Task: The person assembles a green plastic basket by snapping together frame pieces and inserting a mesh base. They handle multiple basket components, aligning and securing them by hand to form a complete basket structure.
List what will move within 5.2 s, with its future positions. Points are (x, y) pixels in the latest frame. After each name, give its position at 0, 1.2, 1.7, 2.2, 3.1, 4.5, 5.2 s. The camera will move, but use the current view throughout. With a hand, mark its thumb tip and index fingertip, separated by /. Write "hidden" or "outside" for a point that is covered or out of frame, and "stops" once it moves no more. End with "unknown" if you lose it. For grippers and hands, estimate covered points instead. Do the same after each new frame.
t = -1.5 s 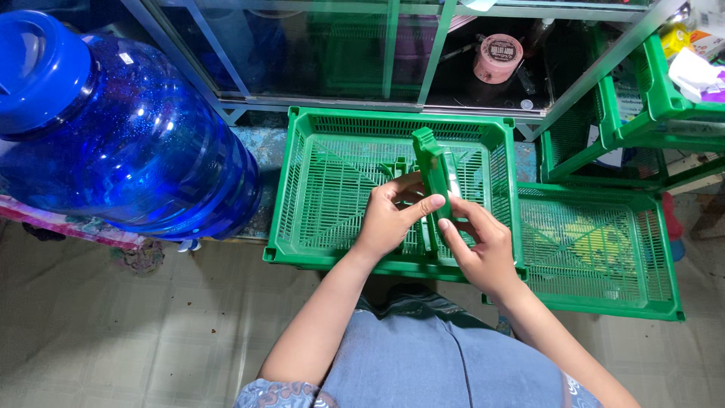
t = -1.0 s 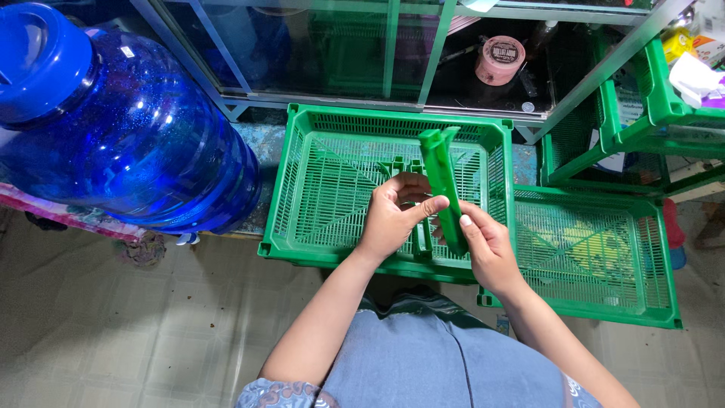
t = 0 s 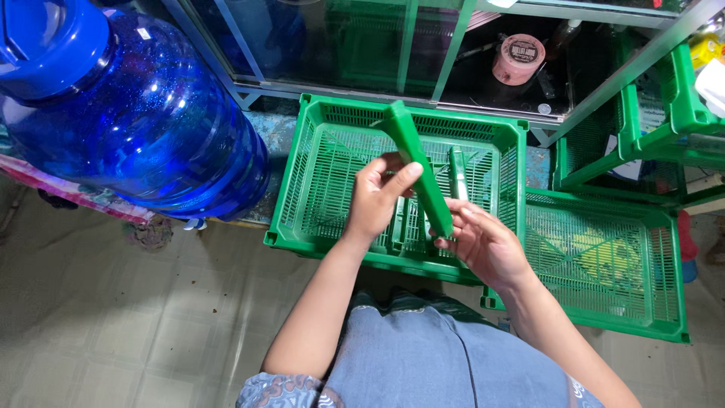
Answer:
green plastic rack leg: (418, 170) (368, 188) stops
left hand: (413, 170)/(417, 163) (376, 189)/(361, 186) (382, 207)/(358, 178) (342, 219)/(321, 191) (291, 253)/(284, 218) (302, 245)/(314, 230) (262, 213)/(286, 199)
right hand: (467, 209)/(438, 201) (472, 226)/(456, 210) (498, 234)/(487, 203) (490, 242)/(484, 195) (279, 271)/(265, 222) (288, 257)/(270, 221) (304, 256)/(298, 205)

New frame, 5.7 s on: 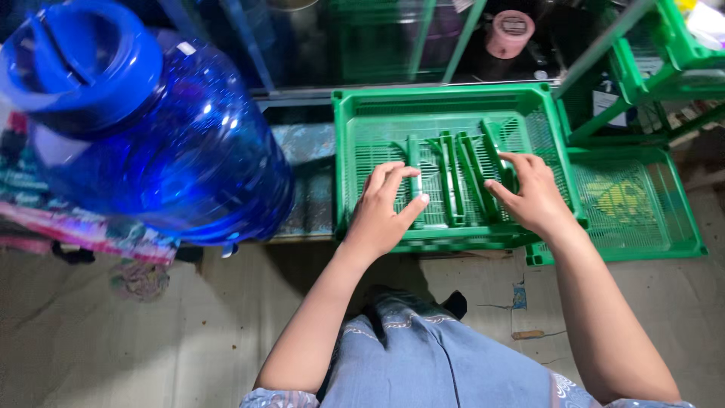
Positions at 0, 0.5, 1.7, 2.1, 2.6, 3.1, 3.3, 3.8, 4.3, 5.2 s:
green plastic rack leg: (496, 161) (499, 164) (613, 166) (607, 173) (535, 203) (550, 206) stops
green plastic rack leg: (475, 176) (475, 176) (475, 176) (475, 176) (475, 176) (475, 176) (475, 176) (463, 177) (484, 156) (537, 168)
left hand: (424, 199)/(416, 173) (476, 201)/(463, 175) (593, 114)/(591, 109) (600, 125)/(566, 108) (584, 140)/(549, 118) (549, 140)/(521, 118) (514, 140)/(487, 119) (455, 153)/(437, 133) (458, 150)/(439, 135) (513, 128)/(508, 108)
right hand: (491, 186)/(504, 154) (504, 195)/(513, 168) (623, 209)/(650, 191) (604, 210)/(623, 197) (536, 225)/(545, 217) (567, 202)/(574, 195) (597, 181)/(598, 171) (462, 206)/(472, 185) (489, 192)/(497, 160) (557, 193)/(538, 170)

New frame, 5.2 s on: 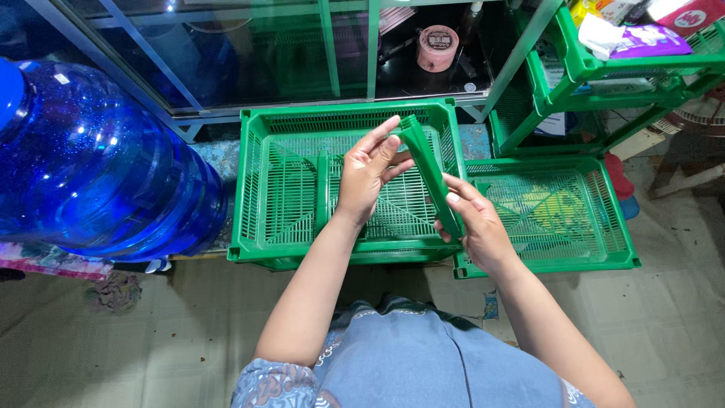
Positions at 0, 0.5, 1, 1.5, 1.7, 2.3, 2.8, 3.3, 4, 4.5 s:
green plastic rack leg: (431, 177) (480, 179) (505, 174) (519, 169) (523, 166) (533, 175) (500, 205) (490, 207) (498, 210) (498, 210)
left hand: (393, 139)/(397, 119) (413, 125)/(459, 110) (440, 116)/(486, 105) (466, 107)/(512, 106) (459, 101)/(523, 103) (475, 115)/(501, 114) (461, 121)/(487, 118) (448, 126)/(478, 122) (388, 137)/(425, 127) (306, 149)/(350, 136)
right hand: (451, 200)/(438, 178) (498, 196)/(463, 187) (525, 195)/(487, 184) (529, 199)/(510, 174) (529, 202)/(522, 173) (533, 199)/(533, 185) (505, 224)/(508, 217) (499, 225)/(501, 218) (516, 179)/(509, 161) (365, 207)/(361, 186)

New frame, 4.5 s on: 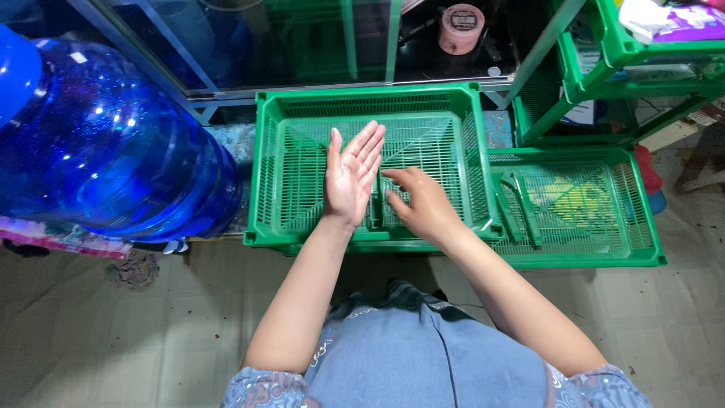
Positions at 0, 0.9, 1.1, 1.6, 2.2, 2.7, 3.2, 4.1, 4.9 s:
green plastic rack leg: (376, 196) (411, 155) (436, 153) (473, 157) (480, 150) (502, 148) (547, 149) (537, 191) (536, 195)
left hand: (331, 132)/(375, 121) (336, 129)/(371, 119) (364, 112)/(409, 107) (401, 95)/(460, 95) (420, 95)/(467, 92) (443, 99)/(479, 90) (519, 108)/(526, 100) (522, 124)/(525, 119) (502, 134)/(508, 125)
right hand: (388, 194)/(384, 172) (415, 181)/(422, 147) (448, 181)/(435, 148) (489, 183)/(469, 150) (478, 188)/(492, 155) (501, 185)/(514, 161) (545, 184)/(566, 159) (535, 208)/(548, 196) (529, 209)/(549, 195)

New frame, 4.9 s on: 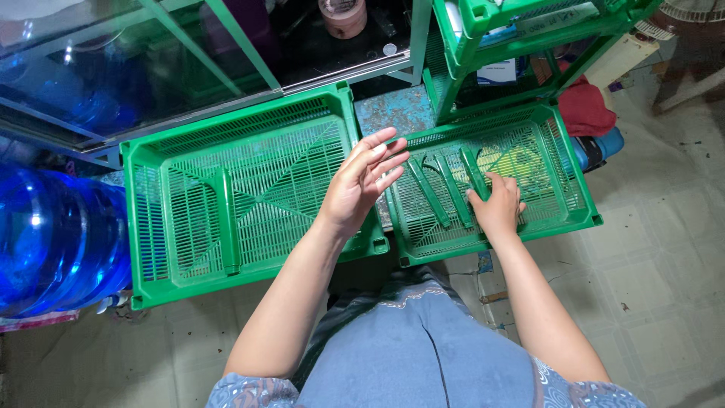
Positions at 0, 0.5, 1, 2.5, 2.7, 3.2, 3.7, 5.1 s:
green plastic rack leg: (227, 221) (227, 221) (229, 223) (271, 199) (276, 200) (281, 200) (282, 200) (294, 194)
green plastic rack leg: (476, 177) (476, 186) (476, 197) stops
left hand: (376, 149)/(392, 131) (320, 183)/(310, 157) (272, 216)/(215, 194) (232, 171)/(279, 156) (226, 153)/(262, 130) (236, 149)/(261, 117) (238, 153)/(251, 119) (230, 148)/(256, 124)
right hand: (469, 194)/(488, 175) (402, 180)/(413, 144) (276, 239)/(270, 190) (301, 245)/(308, 188) (307, 243)/(309, 196) (300, 264)/(301, 209) (316, 252)/(306, 205) (339, 238)/(324, 212)

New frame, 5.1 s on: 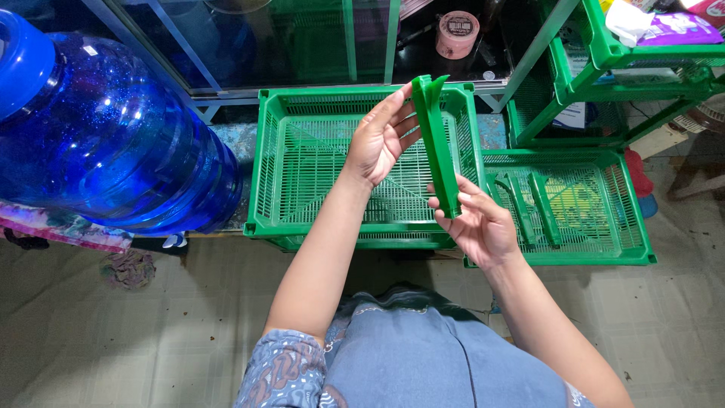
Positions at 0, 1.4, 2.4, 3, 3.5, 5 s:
green plastic rack leg: (436, 147) (497, 138) (560, 191) (545, 206) (570, 198) (570, 198)
left hand: (394, 97)/(414, 85) (473, 102)/(489, 80) (567, 172)/(531, 122) (551, 182)/(515, 133) (535, 185)/(502, 134) (264, 240)/(254, 208)
right hand: (464, 195)/(445, 174) (494, 197)/(506, 169) (551, 218)/(565, 211) (546, 231)/(559, 224) (558, 200)/(582, 186) (256, 234)/(232, 211)

